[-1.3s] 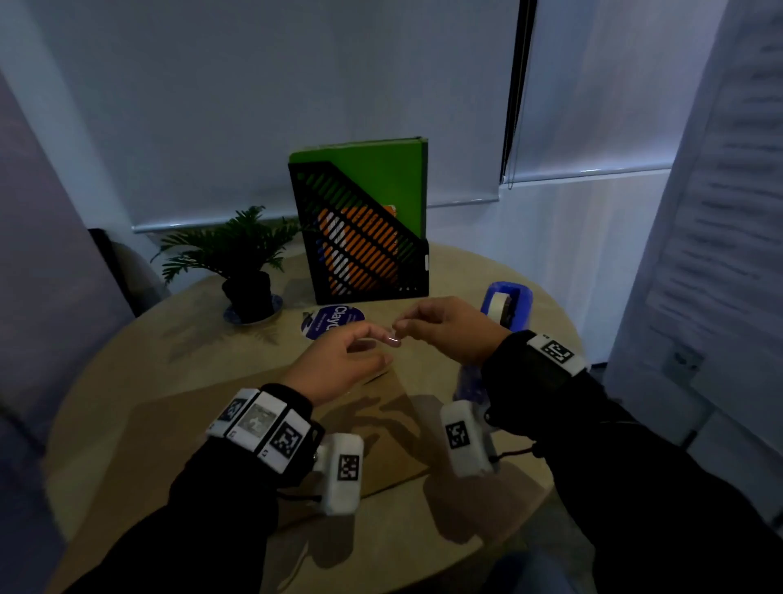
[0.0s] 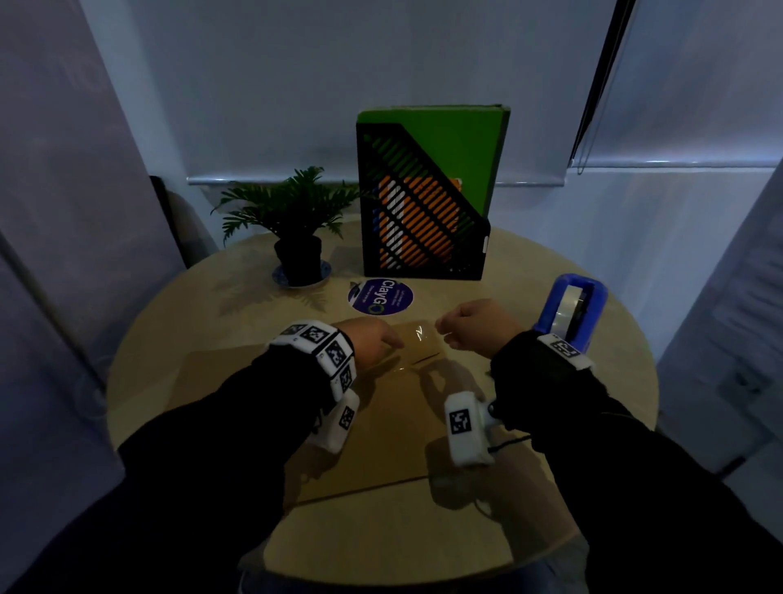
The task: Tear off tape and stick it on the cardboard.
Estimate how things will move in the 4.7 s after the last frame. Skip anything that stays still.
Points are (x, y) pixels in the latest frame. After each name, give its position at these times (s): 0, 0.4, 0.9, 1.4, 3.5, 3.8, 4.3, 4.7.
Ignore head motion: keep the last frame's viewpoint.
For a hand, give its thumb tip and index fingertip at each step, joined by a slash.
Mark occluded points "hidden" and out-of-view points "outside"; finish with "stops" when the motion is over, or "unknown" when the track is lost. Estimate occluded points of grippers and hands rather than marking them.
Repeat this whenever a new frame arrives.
strip of clear tape: (418, 333) (420, 354) (419, 357) (419, 357) hidden hidden (408, 367) (408, 367)
left hand: (381, 345)/(401, 343) (388, 365)/(408, 352) (389, 362)/(410, 354) (398, 358)/(410, 354) unknown
right hand: (438, 320)/(440, 333) (431, 342)/(437, 347) (433, 349)/(446, 355) (431, 350)/(443, 356) unknown

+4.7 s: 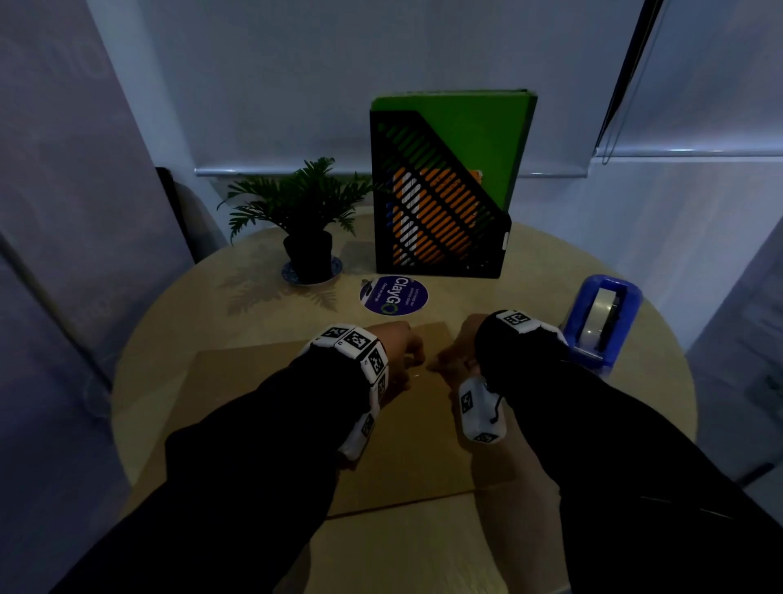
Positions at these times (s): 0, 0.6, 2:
left hand: (405, 378)/(416, 355) (404, 381)/(417, 358) (559, 362)/(557, 366)
right hand: (430, 361)/(467, 368) (457, 360)/(469, 367) (597, 342)/(593, 369)

